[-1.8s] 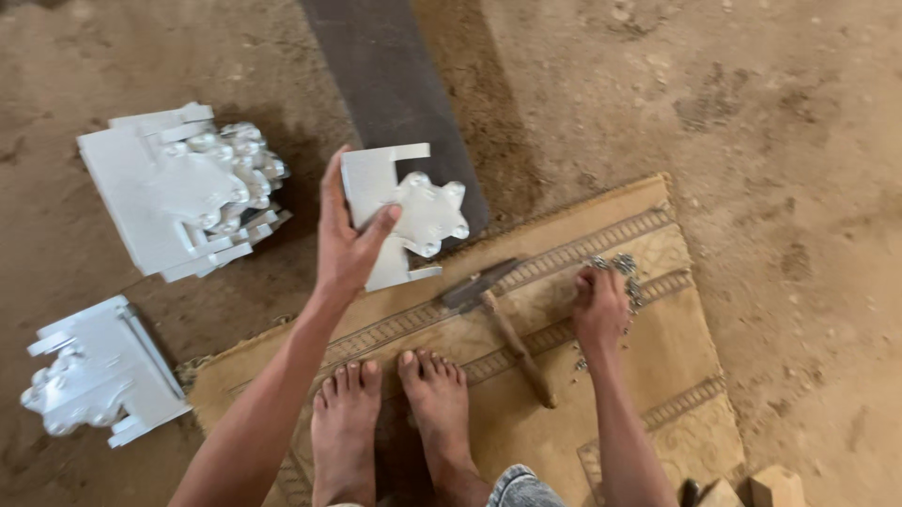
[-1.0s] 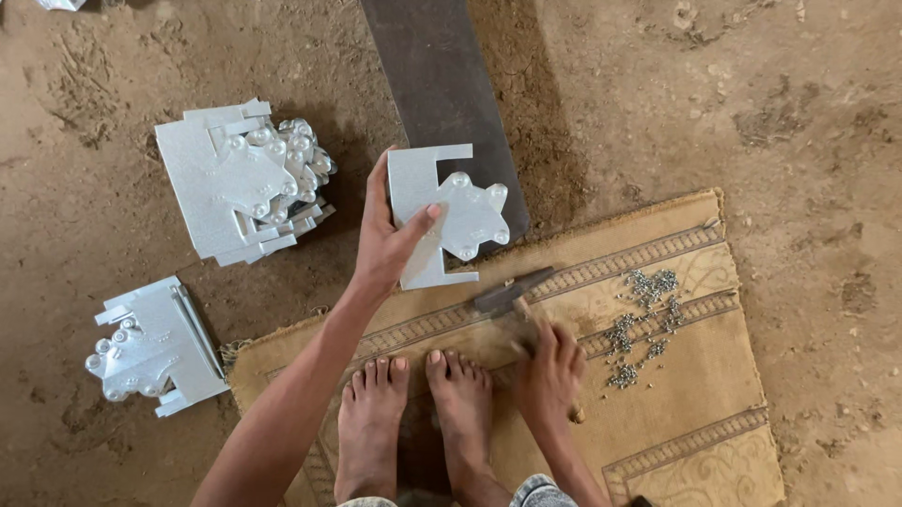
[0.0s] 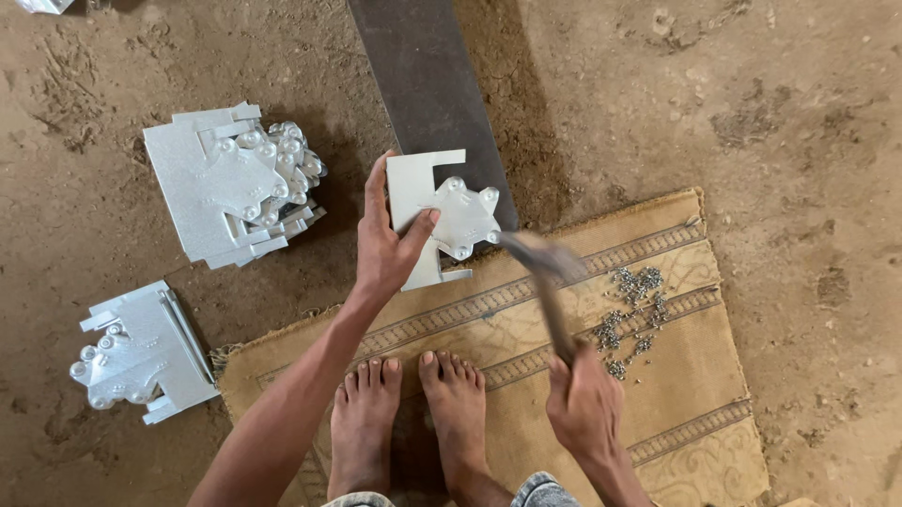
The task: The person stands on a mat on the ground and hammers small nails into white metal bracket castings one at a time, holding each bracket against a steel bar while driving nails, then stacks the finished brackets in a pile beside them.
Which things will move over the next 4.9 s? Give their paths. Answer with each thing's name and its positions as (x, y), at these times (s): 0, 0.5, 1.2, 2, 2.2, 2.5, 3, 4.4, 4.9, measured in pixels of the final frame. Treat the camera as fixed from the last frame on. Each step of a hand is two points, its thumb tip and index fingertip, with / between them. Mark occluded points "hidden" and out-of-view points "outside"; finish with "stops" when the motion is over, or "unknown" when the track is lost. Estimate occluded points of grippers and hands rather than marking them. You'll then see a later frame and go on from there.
wooden-handled hammer: (550, 299) (562, 291) (521, 333) (524, 329) (524, 329) (530, 327) (576, 338) (520, 332) (520, 332)
white metal bracket with star plate: (440, 218) (438, 220) (415, 221) (429, 251) (410, 248) (424, 255) (424, 250) (444, 267) (432, 271)
left hand: (433, 213)/(385, 153) (431, 211)/(381, 153) (409, 212)/(366, 164) (427, 236)/(387, 170) (409, 230)/(376, 166) (427, 239)/(393, 171) (428, 236)/(396, 166) (450, 255)/(429, 185) (441, 261)/(424, 185)
right hand: (557, 365)/(567, 365) (571, 355)/(586, 351) (543, 358)/(549, 354) (514, 292)/(511, 286) (480, 262)/(484, 240) (537, 358)/(560, 344) (567, 381)/(569, 372) (604, 298)/(610, 293) (496, 292)/(511, 268)

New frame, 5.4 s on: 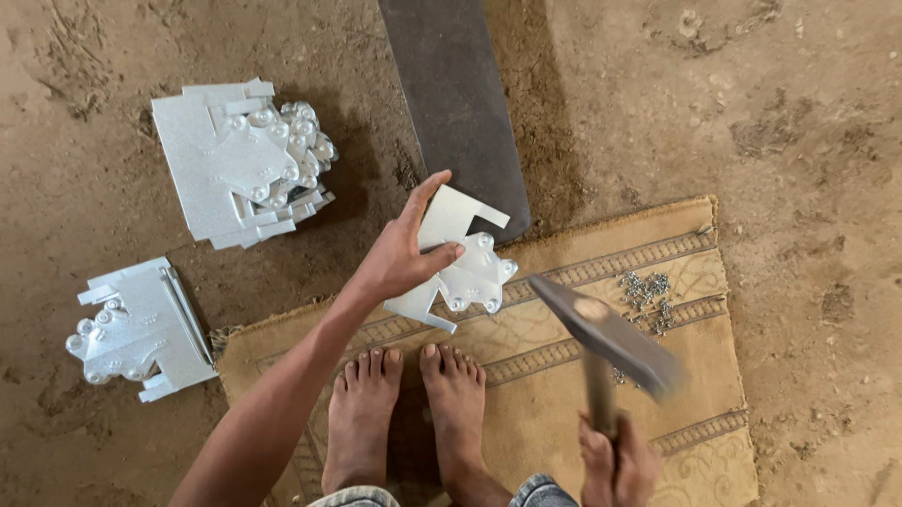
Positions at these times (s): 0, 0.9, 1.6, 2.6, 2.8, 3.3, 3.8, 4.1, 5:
wooden-handled hammer: (599, 366) (559, 307) (537, 316) (537, 315) (550, 322) (549, 300) (605, 327) (617, 416) (528, 330)
white metal bracket with star plate: (450, 259) (442, 260) (137, 335) stops
white metal bracket with star plate: (223, 163) (223, 163) (223, 163) (458, 202) (455, 198) (459, 197) (460, 197) (461, 197) (445, 214)
left hand: (458, 251)/(441, 175) (452, 251)/(434, 170) (175, 202)/(120, 172) (450, 193)/(405, 132) (447, 188)/(401, 133) (453, 188)/(402, 125) (452, 187)/(405, 123) (453, 185)/(403, 122) (439, 204)/(395, 142)
right hand: (594, 425)/(589, 414) (546, 361)/(557, 357) (626, 368)/(633, 374) (539, 345)/(560, 335) (562, 384)/(564, 378) (565, 379)/(575, 374) (603, 383)/(635, 375) (554, 365)/(567, 349) (538, 297)/(536, 291)

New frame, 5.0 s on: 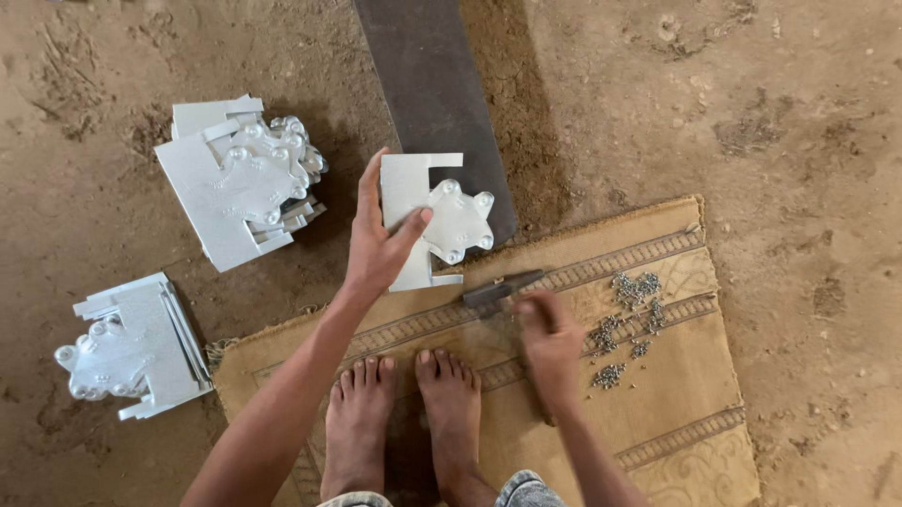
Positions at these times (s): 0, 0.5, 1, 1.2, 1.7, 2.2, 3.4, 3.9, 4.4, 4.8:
wooden-handled hammer: (521, 332) (519, 331) (580, 346) (575, 317) (620, 343) (551, 327) (523, 332) (533, 331) (535, 290) (540, 298)
white metal bracket with star plate: (434, 221) (433, 217) (436, 217) (437, 216) (438, 216) (438, 218) (425, 250) stops
left hand: (428, 211)/(384, 152) (424, 209)/(380, 154) (430, 209)/(381, 149) (431, 210)/(382, 149) (430, 208)/(384, 148) (430, 205)/(382, 146) (418, 235)/(385, 175) (431, 235)/(399, 171) stops
right hand: (530, 299)/(528, 294) (522, 362)/(545, 345) (558, 383)/(560, 377) (580, 392)/(584, 387) (598, 409)/(608, 401) (530, 368)/(535, 364) (490, 272)/(484, 265) (546, 377)/(562, 371) (559, 379)/(559, 380) (559, 385)/(563, 380)

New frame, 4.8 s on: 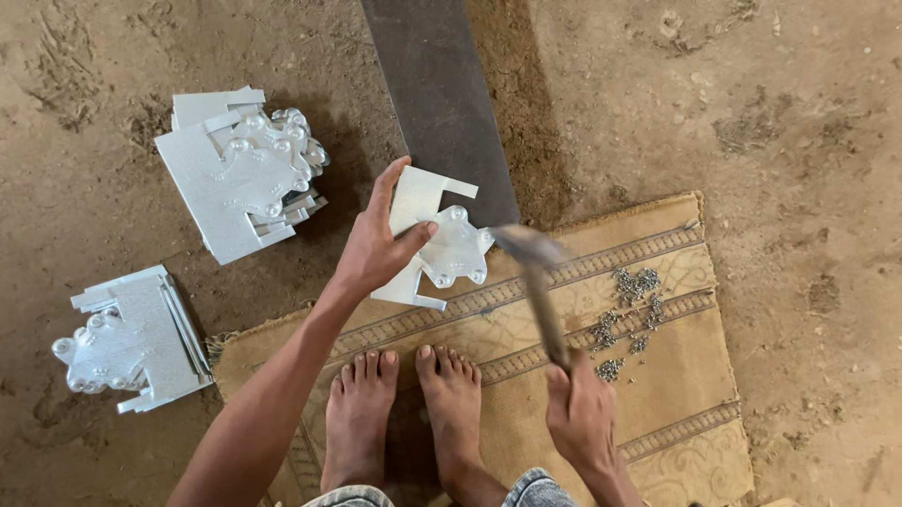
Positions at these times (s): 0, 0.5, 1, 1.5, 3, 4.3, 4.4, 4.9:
wooden-handled hammer: (540, 293) (776, 390) (533, 353) (533, 340) (563, 304) (514, 313) stops
white metal bracket with star plate: (428, 239) (430, 239) (430, 239) (444, 263) (440, 257) (124, 348) stops
white metal bracket with star plate: (231, 184) (231, 184) (231, 184) (231, 184) (231, 184) (231, 184) (231, 184) (179, 195)
left hand: (431, 225)/(402, 158) (432, 226)/(402, 156) (435, 227)/(405, 157) (453, 253)/(436, 180) (452, 247)/(437, 171) (163, 239)/(112, 211) (186, 182)/(110, 154) (174, 182)/(128, 167)
right hand: (559, 379)/(562, 375) (670, 425)/(675, 405) (534, 384)/(546, 379) (548, 246)/(551, 243) (575, 372)/(587, 356) (609, 347)/(615, 358) (619, 346)/(623, 355) (516, 318)/(516, 309)

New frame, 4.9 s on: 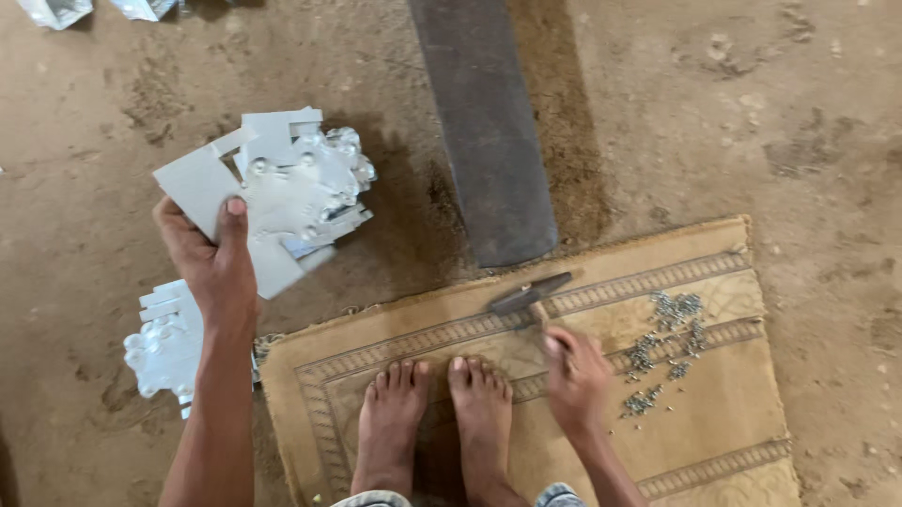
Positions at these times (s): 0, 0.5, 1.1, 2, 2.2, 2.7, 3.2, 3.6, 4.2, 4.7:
wooden-handled hammer: (550, 332) (552, 334) (553, 296) (596, 328) (556, 340) (583, 345) stops
white metal bracket with star plate: (247, 207) (485, 214) (490, 212) (491, 212) (493, 207) stops
left hand: (242, 194)/(203, 180) (480, 205)/(432, 149) (483, 202)/(438, 141) (486, 196)/(441, 133) (494, 192)/(443, 122) (430, 321)/(412, 284) (414, 364)/(416, 337) (436, 345)/(421, 332) (387, 399)/(389, 365) (411, 283)/(402, 266)
right hand: (555, 338)/(555, 329) (561, 374)/(584, 363) (584, 388)/(589, 390) (588, 380)/(597, 365) (561, 378)/(572, 379) (484, 420)/(485, 382) (439, 427)/(442, 396) (666, 288)/(710, 272) (672, 292)/(678, 291) (709, 334)/(703, 318)

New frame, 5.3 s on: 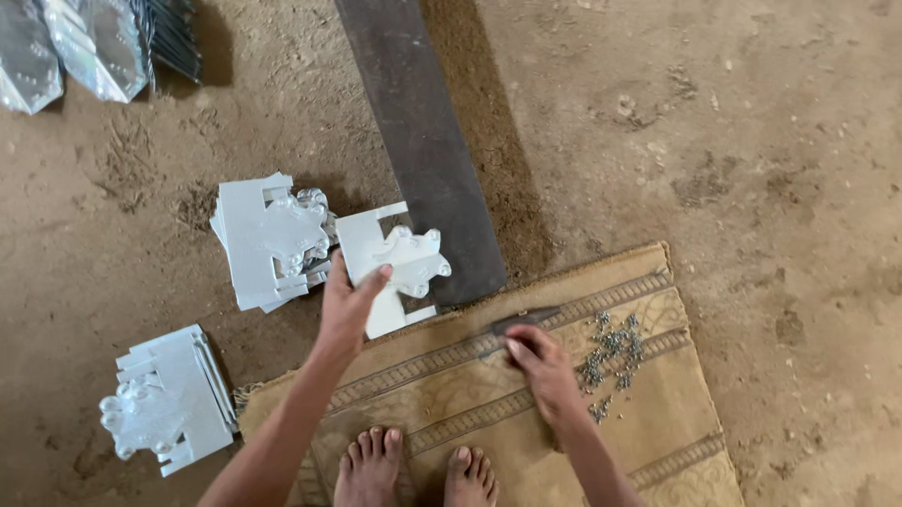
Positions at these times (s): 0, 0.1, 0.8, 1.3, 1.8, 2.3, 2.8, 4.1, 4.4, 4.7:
wooden-handled hammer: (538, 369) (538, 369) (551, 352) (538, 332) (561, 359) (523, 335) (507, 362) (571, 388) (533, 346) (513, 332)
white metal bracket with star plate: (390, 268) (391, 271) (438, 269) (438, 267) (437, 268) (435, 269) (432, 307) (431, 301) stops
left hand: (395, 263)/(372, 237) (387, 267)/(359, 229) (435, 267)/(392, 208) (435, 264)/(392, 201) (435, 266)/(394, 207) (433, 267)/(391, 213) (433, 292)/(394, 247) (430, 288)/(400, 232) stops
right hand: (513, 340)/(509, 332) (492, 309)/(491, 302) (559, 418)/(556, 415) (550, 410)/(553, 408) (570, 419)/(583, 411) (540, 395)/(545, 391) (507, 390)/(495, 387) (559, 442)/(554, 440) (553, 416)/(557, 408) (536, 405)/(542, 396)

